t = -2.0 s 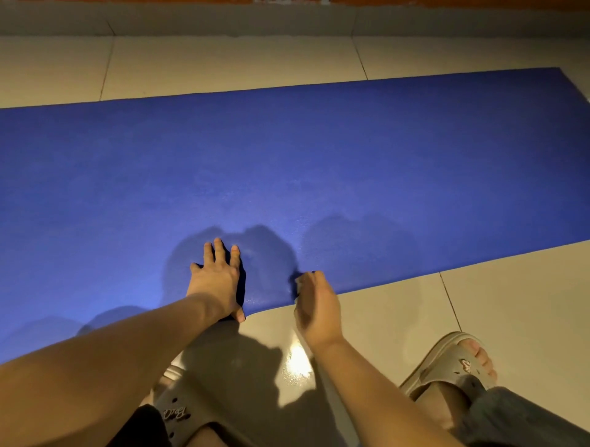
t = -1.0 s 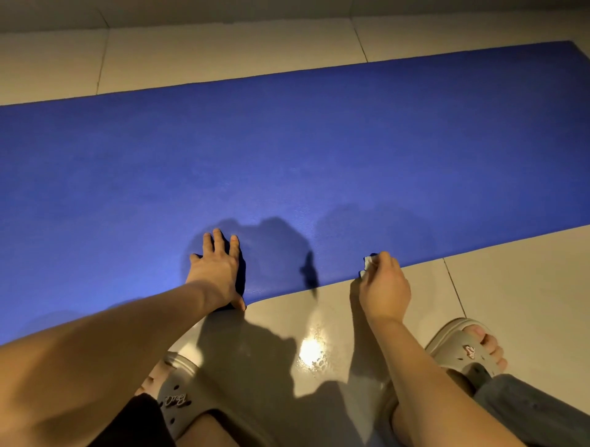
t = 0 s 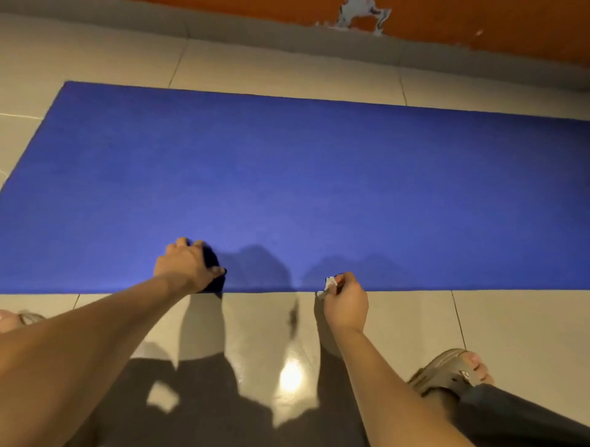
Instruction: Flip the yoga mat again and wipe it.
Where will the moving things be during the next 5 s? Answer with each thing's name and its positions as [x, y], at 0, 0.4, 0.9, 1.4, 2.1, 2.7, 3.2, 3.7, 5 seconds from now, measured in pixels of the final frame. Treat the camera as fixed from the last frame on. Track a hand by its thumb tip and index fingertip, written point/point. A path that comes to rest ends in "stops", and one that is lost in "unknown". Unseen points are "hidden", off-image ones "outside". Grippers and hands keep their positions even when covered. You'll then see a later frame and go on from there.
crumpled white wipe: [329, 286] [292, 288] [313, 278] [253, 276] [286, 263] [278, 261] [253, 258] [286, 246] [276, 234]
left hand: [225, 269]/[203, 251] [227, 278]/[186, 239] [227, 276]/[183, 233] [227, 273]/[184, 233] [228, 273]/[184, 231] [225, 274]/[183, 231] [212, 266]/[197, 252] [215, 233]/[208, 201] [217, 230]/[207, 201]
right hand: [335, 282]/[335, 289] [299, 286]/[296, 289] [314, 280]/[318, 277] [256, 283]/[260, 274] [288, 271]/[289, 269] [281, 274]/[280, 269] [259, 269]/[257, 265] [286, 251]/[289, 252] [278, 235]/[278, 238]

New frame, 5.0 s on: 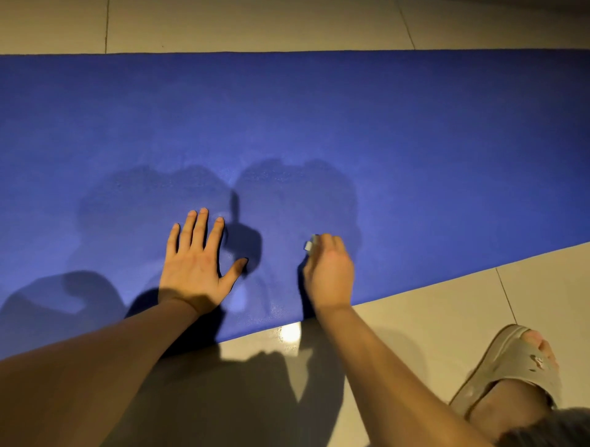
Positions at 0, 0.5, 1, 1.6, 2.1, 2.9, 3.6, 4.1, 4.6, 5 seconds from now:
crumpled white wipe: [312, 244] [355, 230] [370, 222] [357, 216] [292, 225] [367, 204] [371, 194] [302, 198] [283, 189] [365, 187]
right hand: [315, 247]/[314, 248] [361, 231]/[359, 245] [375, 224]/[376, 228] [362, 215]/[365, 225] [301, 232]/[302, 233] [371, 205]/[375, 209] [377, 204]/[378, 201] [306, 198]/[313, 204] [287, 200]/[286, 200] [370, 189]/[375, 197]

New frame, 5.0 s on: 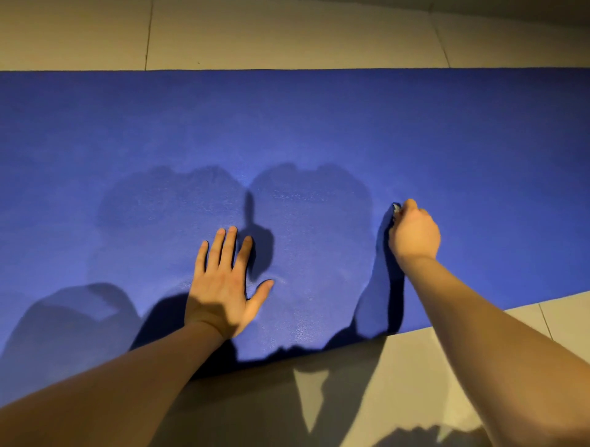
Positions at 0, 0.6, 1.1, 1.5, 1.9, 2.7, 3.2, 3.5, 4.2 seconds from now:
crumpled white wipe: [397, 209] [339, 207] [272, 211] [321, 214] [308, 214] [270, 209] [316, 214] [233, 236] [272, 247]
left hand: [268, 277]/[244, 239] [268, 277]/[245, 239] [269, 275]/[245, 238] [269, 277]/[244, 238] [268, 278]/[245, 239] [264, 279]/[245, 239] [205, 333]/[180, 237] stops
right hand: [403, 212]/[408, 220] [341, 208]/[342, 216] [277, 209]/[280, 213] [329, 211]/[326, 216] [320, 217]/[311, 227] [272, 204]/[278, 206] [318, 225]/[323, 218] [242, 242]/[241, 241] [279, 255]/[279, 253]

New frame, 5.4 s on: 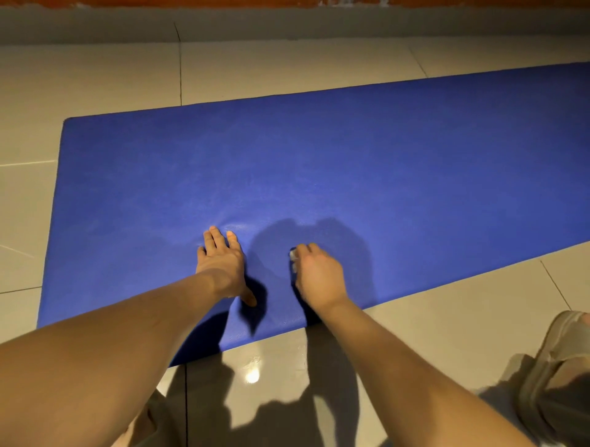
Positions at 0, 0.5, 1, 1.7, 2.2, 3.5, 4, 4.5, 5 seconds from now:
crumpled white wipe: [294, 255] [284, 271] [324, 264] [293, 296] [349, 288] [331, 302] [337, 301] [228, 334] [279, 317]
left hand: [257, 304]/[225, 229] [258, 303]/[226, 230] [259, 303]/[225, 229] [258, 303]/[226, 228] [229, 340]/[223, 281] [231, 329]/[222, 284] [229, 339]/[224, 287] [175, 347]/[154, 275] [176, 348]/[153, 270]
right hand: [302, 260]/[302, 260] [293, 292]/[290, 286] [329, 272]/[328, 268] [303, 318]/[297, 306] [355, 306]/[351, 304] [337, 310]/[335, 305] [344, 310]/[340, 306] [229, 352]/[226, 339] [281, 328]/[281, 324]

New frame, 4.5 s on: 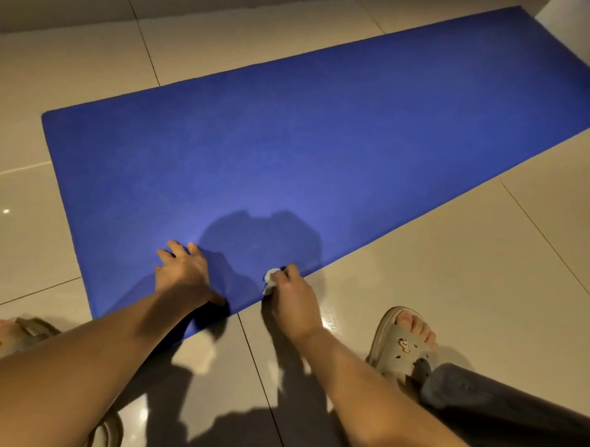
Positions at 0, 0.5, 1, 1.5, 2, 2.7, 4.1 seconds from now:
crumpled white wipe: [271, 280] [310, 258] [323, 242] [310, 241] [258, 263] [297, 229] [291, 216]
right hand: [276, 293]/[270, 285] [313, 267]/[313, 263] [327, 245]/[330, 247] [317, 247]/[315, 236] [271, 272]/[264, 259] [303, 227]/[307, 226] [299, 220]/[298, 211]

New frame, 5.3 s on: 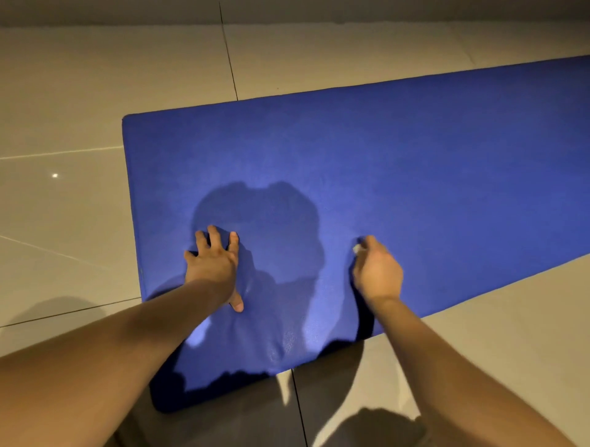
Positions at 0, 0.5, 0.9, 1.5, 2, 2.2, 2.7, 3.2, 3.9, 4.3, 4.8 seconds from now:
crumpled white wipe: [359, 249] [320, 256] [294, 258] [292, 254] [331, 225] [292, 241] [280, 233] [319, 212] [308, 220] [226, 252] [229, 245]
left hand: [244, 309]/[232, 229] [243, 307]/[231, 229] [245, 308]/[231, 228] [245, 305]/[231, 227] [244, 306]/[231, 228] [244, 305]/[230, 227] [244, 306]/[230, 228] [244, 306]/[230, 227] [245, 305]/[230, 229] [202, 311]/[179, 237] [201, 313]/[177, 239]
right hand: [366, 251]/[366, 245] [329, 265]/[326, 258] [302, 265]/[301, 261] [302, 267]/[300, 262] [337, 229]/[336, 225] [299, 243]/[300, 244] [290, 243]/[287, 240] [323, 214]/[325, 212] [310, 222]/[313, 221] [226, 245]/[234, 253] [233, 246]/[237, 242]

